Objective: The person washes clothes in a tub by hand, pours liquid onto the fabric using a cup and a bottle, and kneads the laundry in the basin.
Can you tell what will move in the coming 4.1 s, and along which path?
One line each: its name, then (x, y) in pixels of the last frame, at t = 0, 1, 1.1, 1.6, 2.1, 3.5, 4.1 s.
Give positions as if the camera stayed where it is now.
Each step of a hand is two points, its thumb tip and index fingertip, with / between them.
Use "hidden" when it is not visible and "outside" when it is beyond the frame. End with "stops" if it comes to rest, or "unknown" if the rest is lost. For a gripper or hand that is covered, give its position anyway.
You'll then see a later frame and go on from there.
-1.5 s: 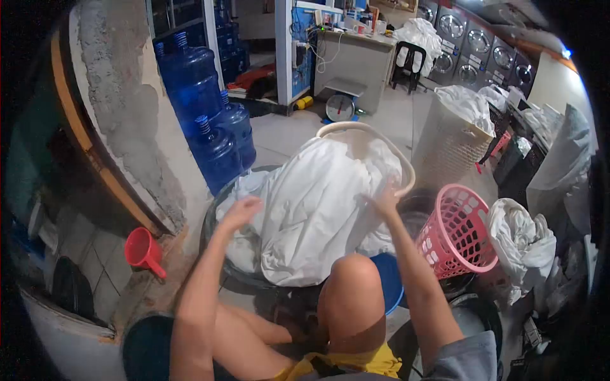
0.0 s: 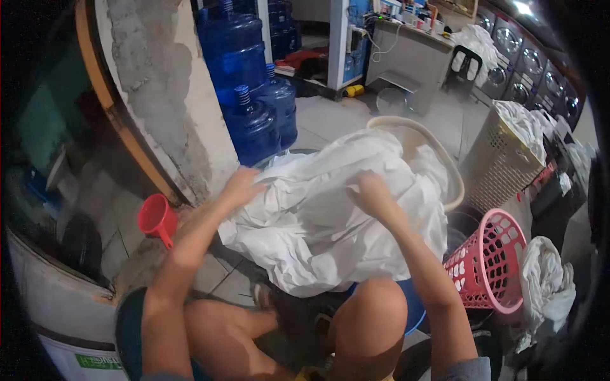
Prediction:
large white sheet: (329, 214) (305, 202) (302, 198) (311, 204) (294, 198) (314, 238) (309, 233)
left hand: (262, 188)/(258, 173) (236, 159)/(235, 165) (232, 165)/(229, 170) (268, 184)/(262, 161) (226, 179)/(223, 167) (269, 191)/(264, 189) (288, 201)/(282, 185)
right hand: (349, 192)/(350, 187) (308, 171)/(309, 169) (346, 136)/(346, 140) (293, 188)/(291, 169) (341, 129)/(348, 120) (288, 194)/(287, 188) (290, 195)/(290, 193)

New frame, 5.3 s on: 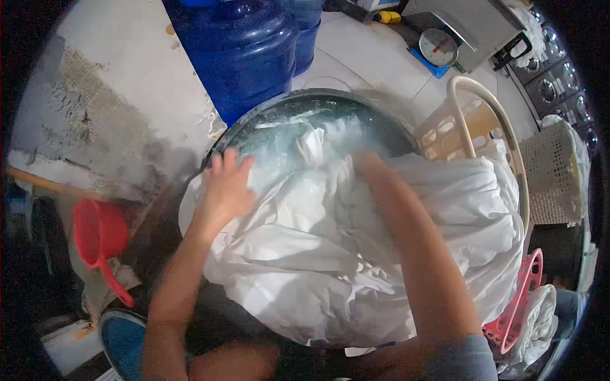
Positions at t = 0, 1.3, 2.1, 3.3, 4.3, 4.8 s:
large white sheet: (338, 243) (365, 232) (404, 245) (444, 285) (394, 271) outside
left hand: (253, 193)/(254, 160) (259, 203)/(262, 191) (280, 177)/(293, 155) (287, 159)/(295, 146) unknown
right hand: (339, 181)/(331, 158) (313, 208)/(304, 192) (509, 199)/(515, 187) (491, 303)/(494, 272) (427, 278)/(425, 246) unknown

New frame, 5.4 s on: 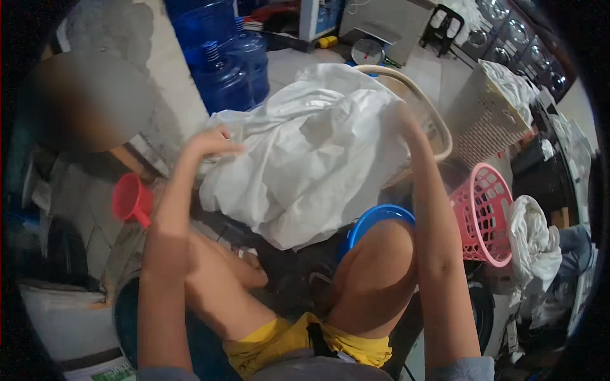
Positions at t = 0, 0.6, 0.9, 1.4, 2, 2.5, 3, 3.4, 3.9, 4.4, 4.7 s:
large white sheet: (305, 157) (302, 166) (295, 163) (291, 168) (300, 166) (292, 171) (293, 166) (298, 171) (294, 173) (299, 176) (299, 147)
left hand: (242, 149)/(228, 139) (222, 78)/(236, 76) (222, 128)/(213, 111) (251, 222)/(253, 215) (263, 210)/(265, 196) (244, 177)/(247, 169) (263, 140)/(257, 126) (258, 141)/(255, 134) (231, 149)/(232, 132) (234, 161)/(235, 153) unknown
right hand: (379, 116)/(383, 117) (326, 188)/(313, 168) (363, 96)/(365, 85) (294, 185)/(300, 181) (276, 160)/(263, 134) (280, 170)/(274, 151) (327, 86)/(326, 83) (321, 132)/(328, 114) (319, 143)/(326, 147) (325, 138)/(338, 132) (338, 139)/(335, 128)

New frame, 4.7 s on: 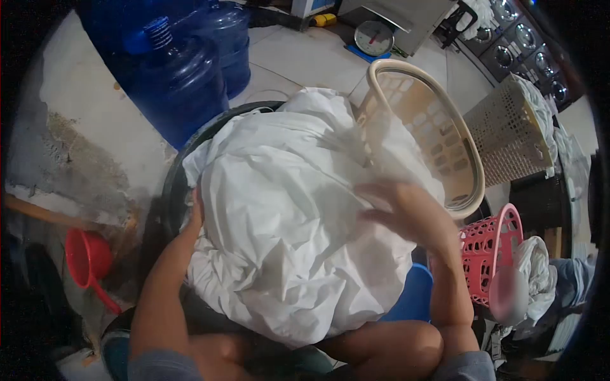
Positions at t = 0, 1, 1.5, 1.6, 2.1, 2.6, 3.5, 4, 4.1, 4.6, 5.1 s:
large white sheet: (300, 219) (336, 214) (355, 215) (374, 211) (329, 235) (346, 311) (332, 299) (382, 341) (394, 336) (398, 352) (377, 351)
right hand: (369, 212)/(364, 187) (428, 195)/(436, 178) (451, 185)/(444, 178) (458, 189)/(448, 176) (394, 308)/(382, 286) (410, 329)/(409, 309) (419, 367)/(430, 355) outside outside outside outside/(429, 377)

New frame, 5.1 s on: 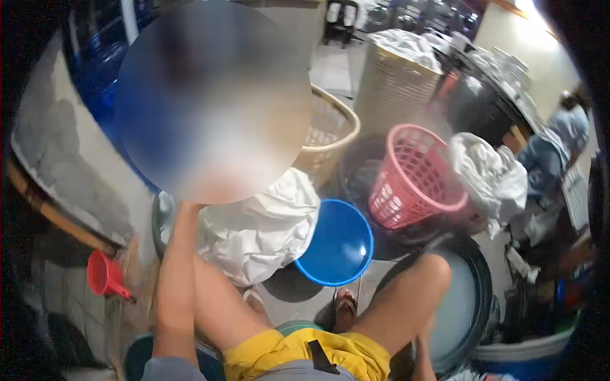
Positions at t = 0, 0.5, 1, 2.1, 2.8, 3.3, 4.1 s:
large white sheet: (259, 224) (256, 217) (242, 203) (279, 221) (298, 221) (294, 212) (230, 216)
left hand: (243, 193)/(248, 190) (240, 232)/(249, 218) (223, 190)/(233, 172) (208, 295)/(214, 294) (325, 186)/(327, 179) (276, 241)/(280, 191) (163, 233)/(161, 218)
right hand: (429, 308)/(429, 305) (317, 218)/(315, 199) (310, 243)/(311, 234) (406, 289)/(398, 292) (380, 228)/(361, 177) (390, 184)/(384, 179) (263, 239)/(270, 229)

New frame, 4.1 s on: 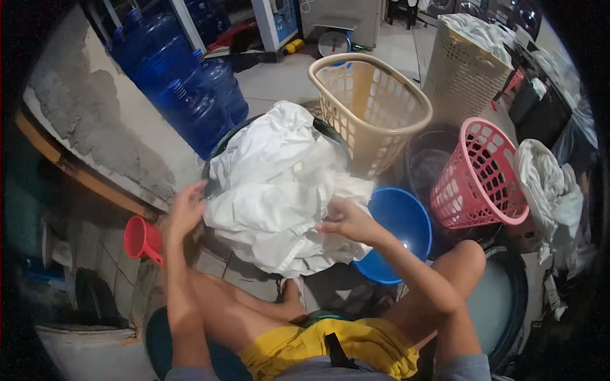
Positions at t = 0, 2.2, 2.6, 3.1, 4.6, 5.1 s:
large white sheet: (284, 195) (364, 248) (364, 248) (364, 248) (273, 191) (270, 193)
white bottle with red label: outside outside outside outside (350, 196) (313, 183)
left hand: (206, 205)/(207, 189) outside outside outside (317, 234)/(312, 223) (257, 220)/(256, 205)
right hand: (318, 225)/(328, 215) outside outside outside (366, 220)/(351, 167) (351, 207)/(324, 160)

